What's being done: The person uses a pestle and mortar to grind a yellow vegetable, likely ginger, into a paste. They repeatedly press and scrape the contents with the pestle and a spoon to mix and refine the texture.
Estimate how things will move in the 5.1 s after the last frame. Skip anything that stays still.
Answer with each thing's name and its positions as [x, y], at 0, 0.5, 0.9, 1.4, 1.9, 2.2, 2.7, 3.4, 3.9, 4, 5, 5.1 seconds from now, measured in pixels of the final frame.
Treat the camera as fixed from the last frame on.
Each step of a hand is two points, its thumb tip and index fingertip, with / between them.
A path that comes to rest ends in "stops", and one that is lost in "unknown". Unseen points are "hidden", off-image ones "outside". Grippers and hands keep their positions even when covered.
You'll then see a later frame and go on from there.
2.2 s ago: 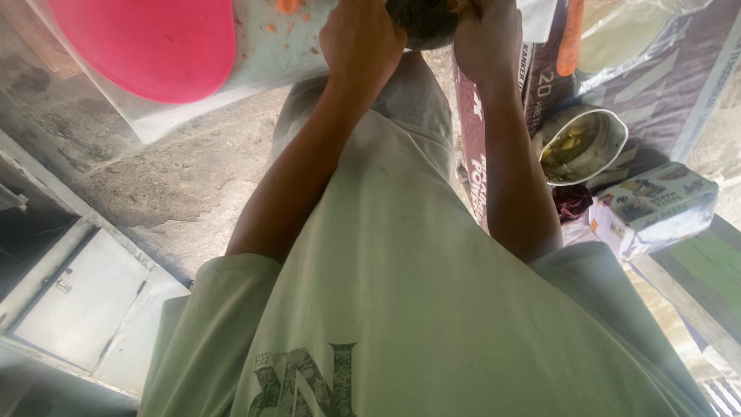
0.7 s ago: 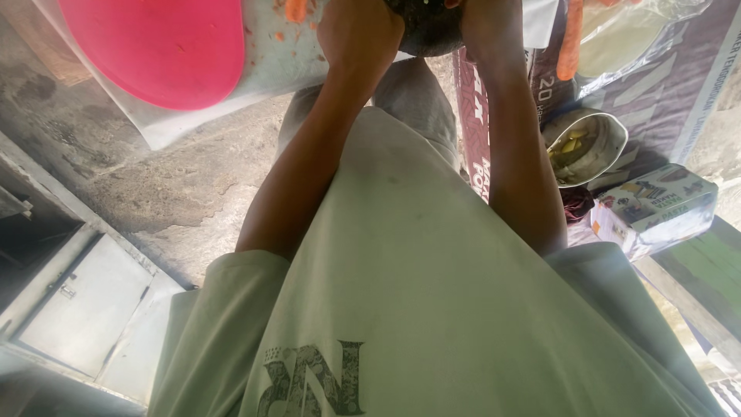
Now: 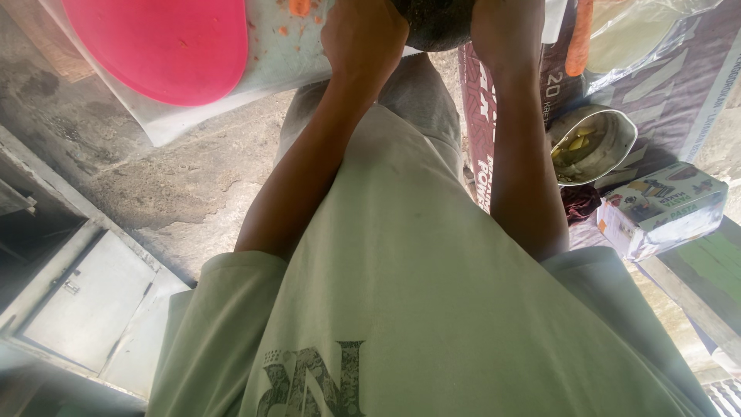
left hand: [379, 8]/[377, 18] outside/[363, 4] outside outside outside outside outside outside outside outside [392, 0]/outside outside
right hand: outside [486, 4]/outside [464, 14]/outside outside [494, 40]/[486, 38] [505, 32]/[496, 2] [509, 33]/[499, 1] [513, 40]/[498, 5] [500, 39]/[484, 9] stops

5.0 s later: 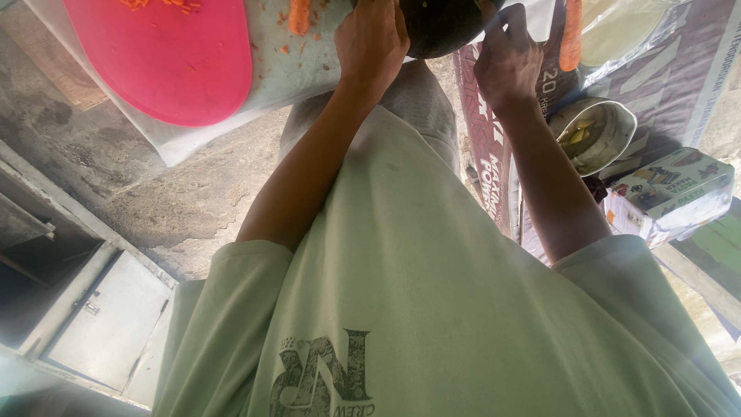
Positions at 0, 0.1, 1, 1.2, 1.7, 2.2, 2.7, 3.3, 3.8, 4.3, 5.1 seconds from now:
metal spoon: hidden hidden outside [468, 0] [455, 1] [440, 4] [447, 3] hidden hidden hidden hidden
left hand: [394, 3]/[390, 1] [393, 2]/outside outside [371, 3]/outside [375, 15]/outside [372, 19]/[372, 17] [366, 15]/[367, 16] [378, 6]/[373, 10] [378, 8]/[376, 9] [378, 8]/[375, 16] outside
right hand: [498, 33]/outside [500, 33]/outside [479, 19]/[472, 7] [474, 17]/[464, 5] [458, 15]/outside [450, 13]/outside [454, 13]/outside [445, 10]/[441, 23] [448, 9]/[439, 23] [447, 10]/[443, 29] [441, 22]/outside

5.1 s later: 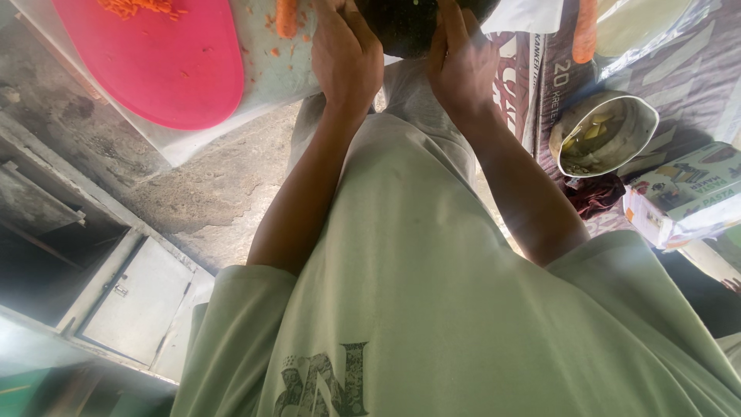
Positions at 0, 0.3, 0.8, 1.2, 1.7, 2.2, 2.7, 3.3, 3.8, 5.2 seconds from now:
left hand: [350, 1]/outside [348, 7]/[344, 3] [359, 9]/[352, 5] [359, 10]/[351, 6] [362, 7]/[356, 12] [369, 8]/[365, 22] [367, 11]/[367, 34] [364, 7]/[361, 21] [366, 6]/[360, 19] [359, 11]/[355, 8]
right hand: [443, 21]/outside [450, 17]/outside [454, 17]/outside [458, 16]/[449, 2] [454, 31]/outside [460, 25]/outside [463, 29]/outside [461, 25]/outside [467, 22]/[454, 27] outside/[452, 7]

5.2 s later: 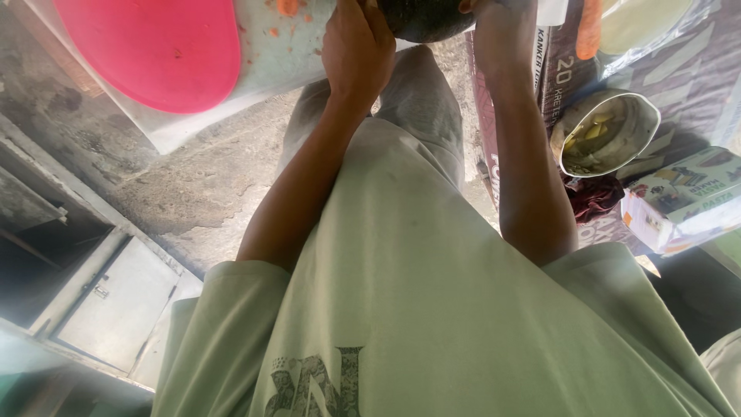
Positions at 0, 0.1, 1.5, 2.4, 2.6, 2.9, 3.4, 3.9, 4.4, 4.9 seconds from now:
left hand: [367, 3]/[362, 0] outside/[362, 1] outside outside/[353, 7] outside/[353, 9] outside/[349, 4] outside outside outside outside
right hand: outside/[462, 4] outside/[463, 4] [467, 2]/[458, 11] outside/[474, 4] outside/[483, 0] outside/[493, 6] [484, 5]/outside [481, 3]/outside outside outside

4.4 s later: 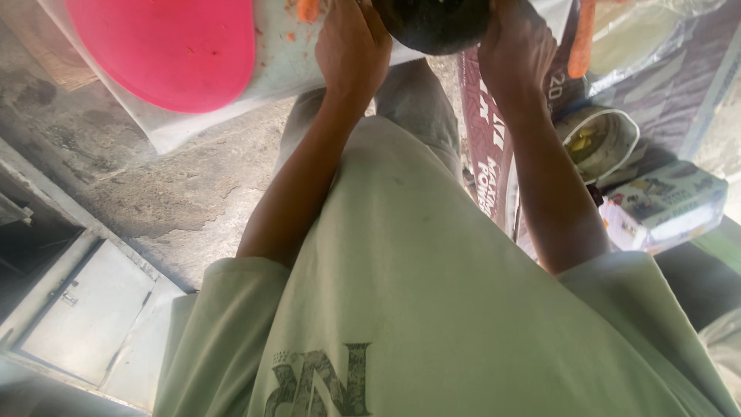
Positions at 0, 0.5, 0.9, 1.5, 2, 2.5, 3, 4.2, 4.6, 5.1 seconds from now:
metal spoon: hidden hidden hidden hidden hidden hidden hidden [359, 13] outside outside
left hand: [364, 5]/[358, 4] outside [354, 36]/[344, 15] [348, 30]/[338, 22] [347, 26]/[342, 31] [355, 27]/[349, 33] [357, 35]/[351, 43] [345, 18]/[365, 37] [346, 7]/[357, 20] [354, 4]/[358, 7]
right hand: [499, 13]/outside outside [459, 38]/outside [485, 21]/outside [481, 37]/outside [476, 26]/outside [476, 19]/[476, 24] outside [480, 10]/outside outside

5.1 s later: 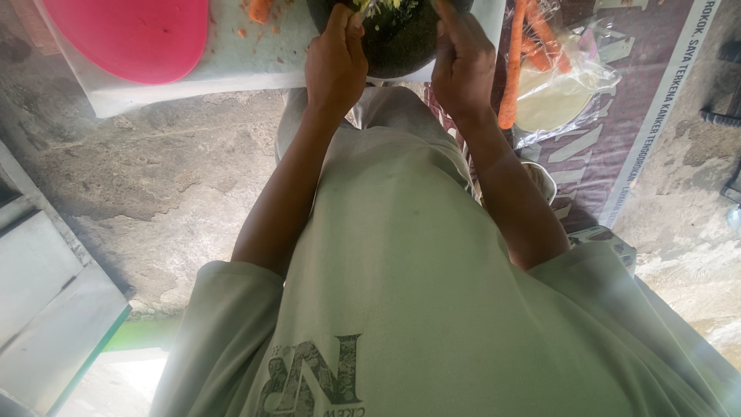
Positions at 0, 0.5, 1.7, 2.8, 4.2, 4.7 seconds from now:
metal spoon: hidden [424, 6] [450, 28] [419, 21] [433, 17] [425, 10]
steel knife: hidden hidden hidden outside [364, 20] [355, 15]
left hand: [356, 14]/[358, 18] [353, 16]/[352, 17] outside outside [361, 56]/[351, 41] [356, 54]/[348, 44]
right hand: [446, 22]/outside [444, 41]/[437, 19] [457, 69]/[465, 57] [433, 65]/[429, 27] [451, 40]/[447, 23] [442, 32]/[434, 15]

